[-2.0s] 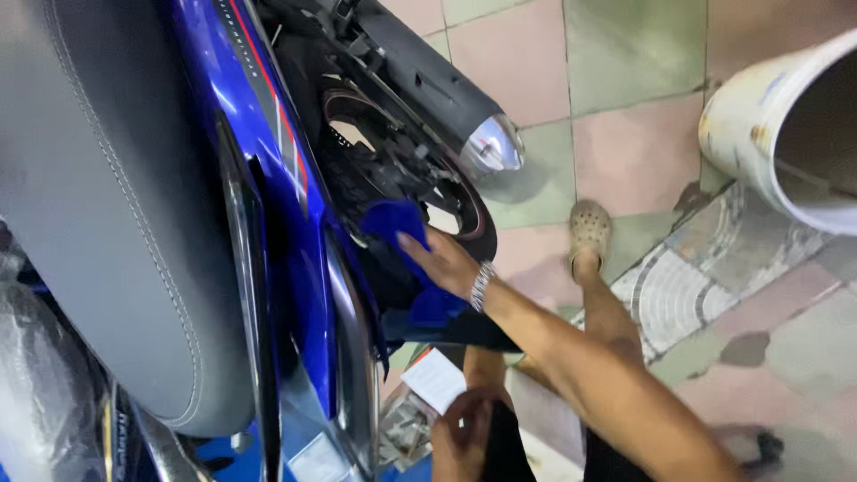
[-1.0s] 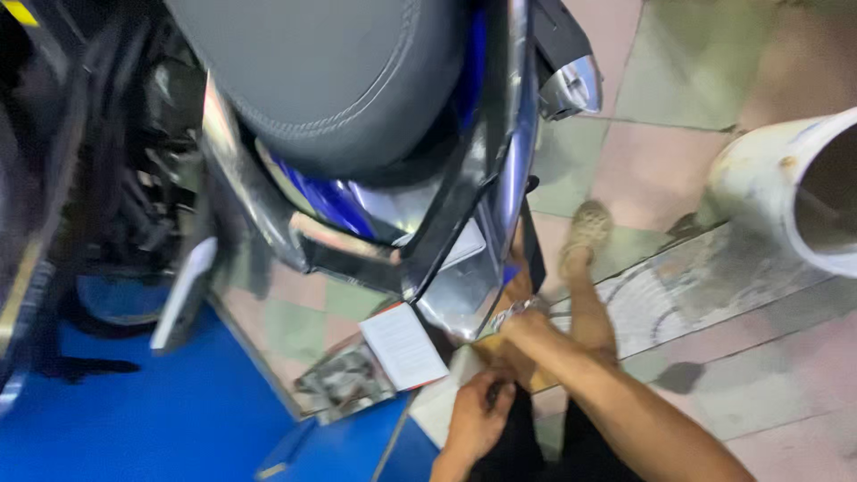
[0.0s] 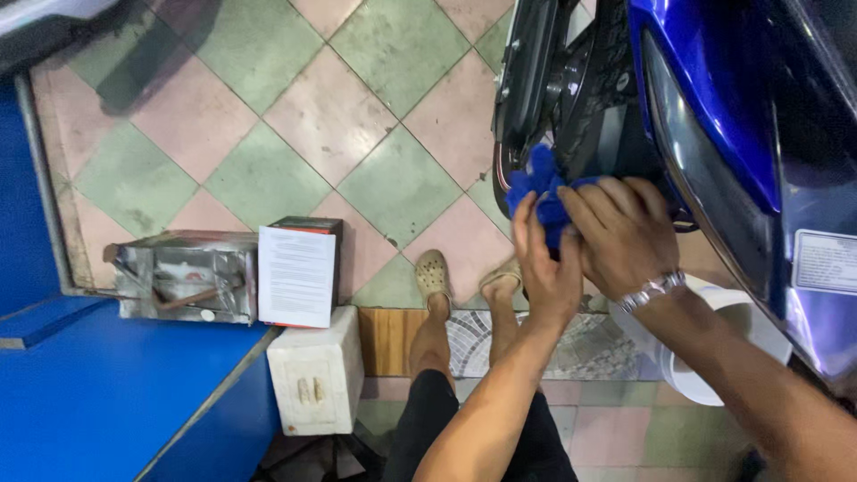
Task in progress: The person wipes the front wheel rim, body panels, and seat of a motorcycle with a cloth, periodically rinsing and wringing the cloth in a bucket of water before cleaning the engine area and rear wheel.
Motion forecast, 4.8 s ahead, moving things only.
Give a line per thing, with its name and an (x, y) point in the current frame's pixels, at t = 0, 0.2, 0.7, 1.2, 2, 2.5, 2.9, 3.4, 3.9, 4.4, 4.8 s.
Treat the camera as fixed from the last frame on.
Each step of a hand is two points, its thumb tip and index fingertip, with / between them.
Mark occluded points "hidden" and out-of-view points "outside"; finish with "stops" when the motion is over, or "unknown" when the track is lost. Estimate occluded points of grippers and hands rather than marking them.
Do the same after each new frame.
blue cleaning cloth: (542, 190) (525, 205) (579, 155) (535, 270) (542, 282) (542, 263) (557, 321) (684, 363) (626, 353) (671, 303) (761, 158)
white plastic bucket: (710, 345) (710, 345) (710, 345) (710, 345) (710, 345) (710, 345) (710, 345) (733, 349) (698, 325) (645, 272) (640, 279)
left hand: (567, 235)/(540, 201) (552, 230)/(542, 208) (587, 174)/(581, 114) (546, 287)/(522, 261) (574, 291)/(550, 275) (570, 264)/(556, 258) (579, 335)/(569, 324) (667, 372)/(667, 363) (620, 360)/(617, 353) (667, 314)/(648, 314) (772, 167)/(728, 154)
right hand: (571, 235)/(566, 194) (563, 221)/(560, 196) (579, 346)/(590, 293) (555, 374)/(562, 337) (647, 424)/(647, 397) (693, 409)/(688, 399) (699, 406)/(714, 386) (711, 386)/(711, 394) (688, 358)/(690, 361) (639, 312)/(638, 315) (792, 279)/(783, 270)

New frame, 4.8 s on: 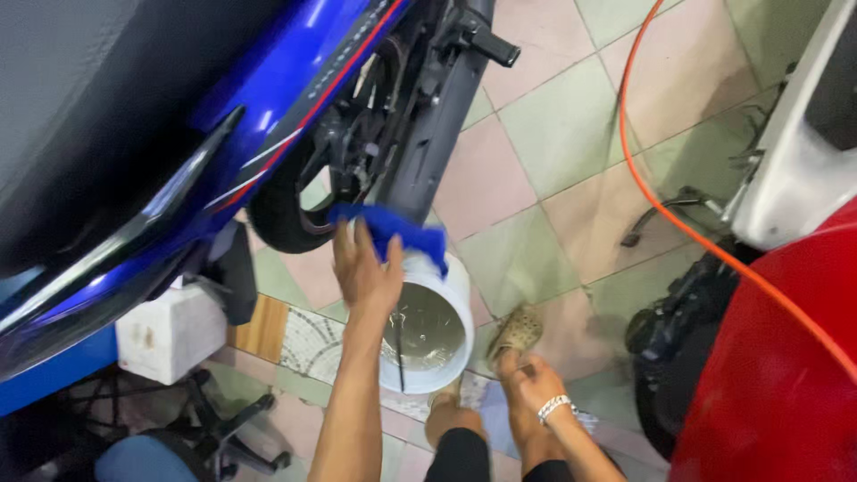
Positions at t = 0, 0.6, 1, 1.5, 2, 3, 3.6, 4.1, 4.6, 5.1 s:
blue cleaning cloth: (395, 232) (422, 171) (443, 153) (449, 121) (465, 95) (556, 32) outside outside outside outside
left hand: (396, 243)/(363, 218) (434, 192)/(393, 164) (458, 150)/(430, 140) (428, 128)/(408, 124) (430, 148)/(418, 144) (554, 62)/(544, 65) (575, 64)/(563, 66) (585, 62)/(571, 63) (589, 87)/(571, 90) (594, 99)/(575, 103)
right hand: (515, 371)/(521, 360) (532, 219)/(527, 211) (469, 158)/(467, 146) (468, 78)/(487, 54) (480, 45)/(470, 23) outside outside (482, 22)/(474, 17) (502, 28)/(491, 21) outside

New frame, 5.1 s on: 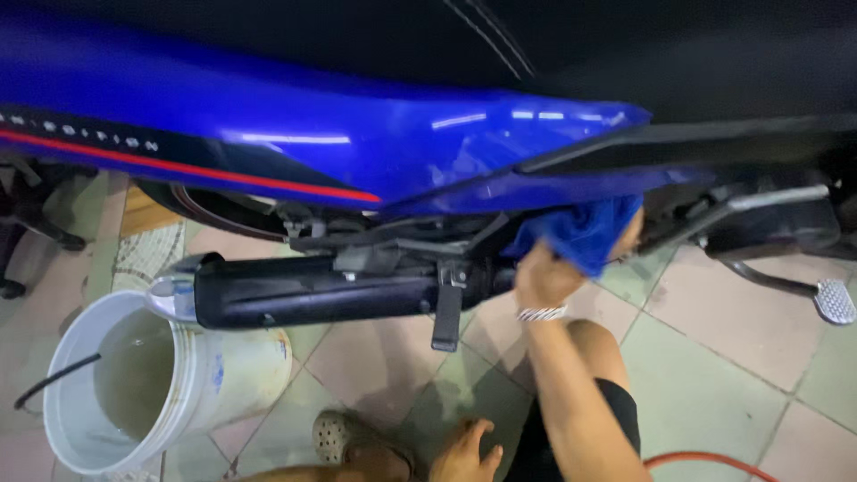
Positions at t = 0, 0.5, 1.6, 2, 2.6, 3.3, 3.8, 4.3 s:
blue cleaning cloth: (583, 230) (618, 217) (444, 335) (402, 308) (379, 306) (346, 280) (600, 344) (726, 400)
left hand: (498, 449)/(488, 426) (510, 448)/(500, 422) (519, 449)/(509, 423) (515, 449)/(504, 420) (541, 451)/(528, 424) (522, 436)/(511, 406) (594, 372)/(571, 328) (673, 380)/(669, 365)
right hand: (538, 219)/(580, 200) (524, 245)/(509, 223) (445, 340)/(431, 326) (362, 300)/(347, 232) (361, 292)/(355, 229) (386, 274)/(346, 254) (642, 374)/(667, 366) (753, 419)/(777, 396)

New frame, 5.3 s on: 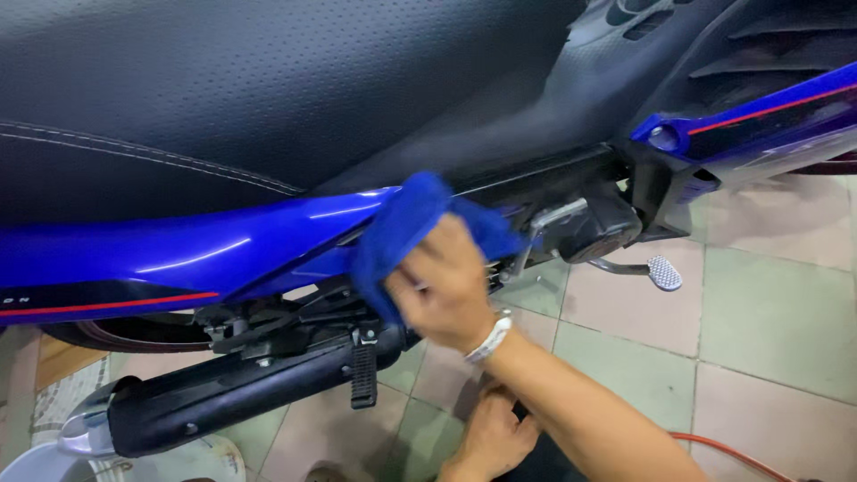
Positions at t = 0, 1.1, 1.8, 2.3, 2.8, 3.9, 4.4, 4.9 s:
blue cleaning cloth: (418, 234) outside outside outside (306, 285) (447, 301) (481, 447) (624, 316)
silver kick-start lever: (540, 224) (540, 224) (540, 224) (540, 224) (540, 224) (556, 224) (524, 303) (524, 303)
right hand: (401, 259)/(404, 230) outside outside outside (346, 401)/(322, 339) (568, 214)/(552, 217) (450, 401)/(464, 344) (621, 359)/(623, 331)

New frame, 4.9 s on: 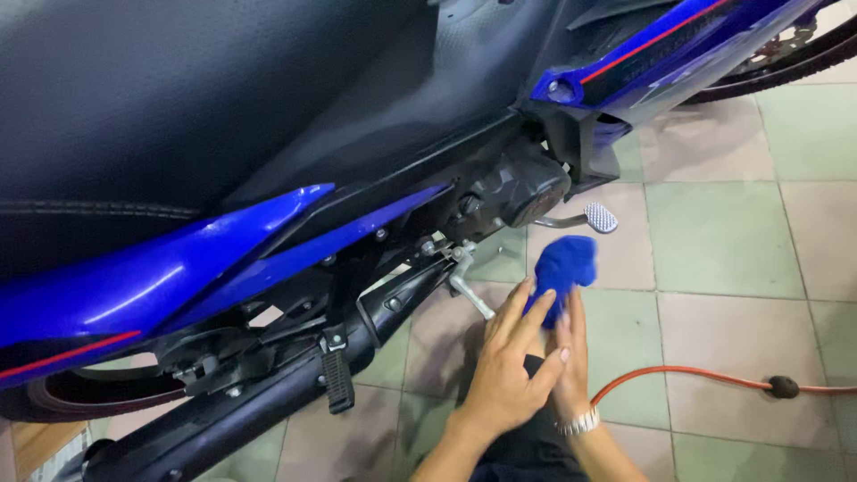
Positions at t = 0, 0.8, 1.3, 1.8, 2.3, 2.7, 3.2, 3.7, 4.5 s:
blue cleaning cloth: (562, 272) (522, 172) (531, 190) (525, 190) (502, 190) (525, 176) (526, 249) (526, 249) (524, 268)
left hand: (555, 356)/(539, 300) (495, 399)/(499, 386) (489, 337)/(488, 322) (505, 379)/(507, 366) (505, 400)/(507, 387) (491, 398)/(491, 384) (500, 397)/(502, 384) (482, 379)/(480, 363) (519, 325)/(504, 301)
right hand: (562, 313)/(562, 285) (508, 186)/(506, 149) (500, 198)/(512, 144) (496, 210)/(484, 165) (511, 231)/(492, 180) (545, 211)/(531, 165) (555, 198)/(570, 167) (553, 306)/(552, 298) (522, 315)/(527, 302)

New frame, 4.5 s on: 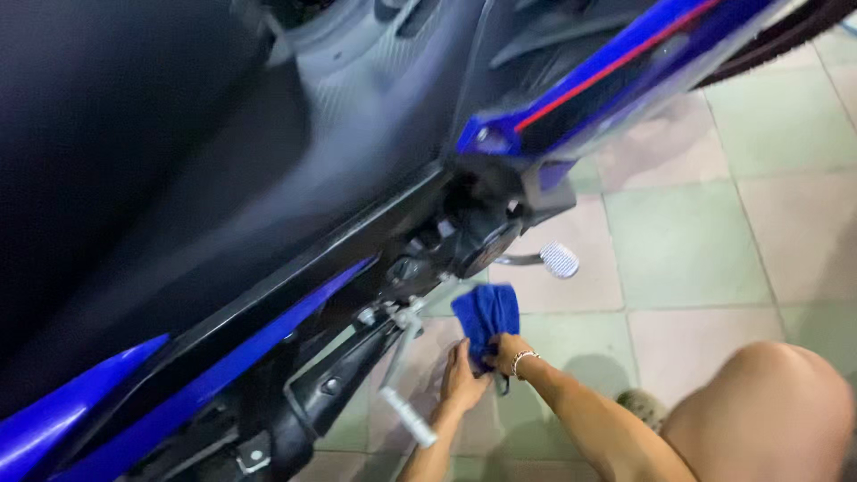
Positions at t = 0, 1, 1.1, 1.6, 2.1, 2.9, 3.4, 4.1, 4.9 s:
blue cleaning cloth: (486, 317) (553, 214) (520, 211) (507, 224) (548, 219) (542, 242) (546, 243) (418, 277) (423, 282)
left hand: (489, 372)/(470, 345) (483, 200)/(471, 206) (473, 203)/(462, 210) (434, 223)/(428, 236) (501, 223)/(467, 199) (497, 222)/(476, 193) (507, 214)/(493, 204) (450, 307)/(398, 306) (440, 291)/(403, 282)
right hand: (492, 355)/(496, 337) (556, 232)/(548, 237) (526, 238)/(520, 244) (543, 241)/(539, 246) (563, 249)/(569, 255) (553, 264)/(562, 271) (551, 253)/(548, 227) (454, 291)/(423, 264) (465, 293)/(448, 253)

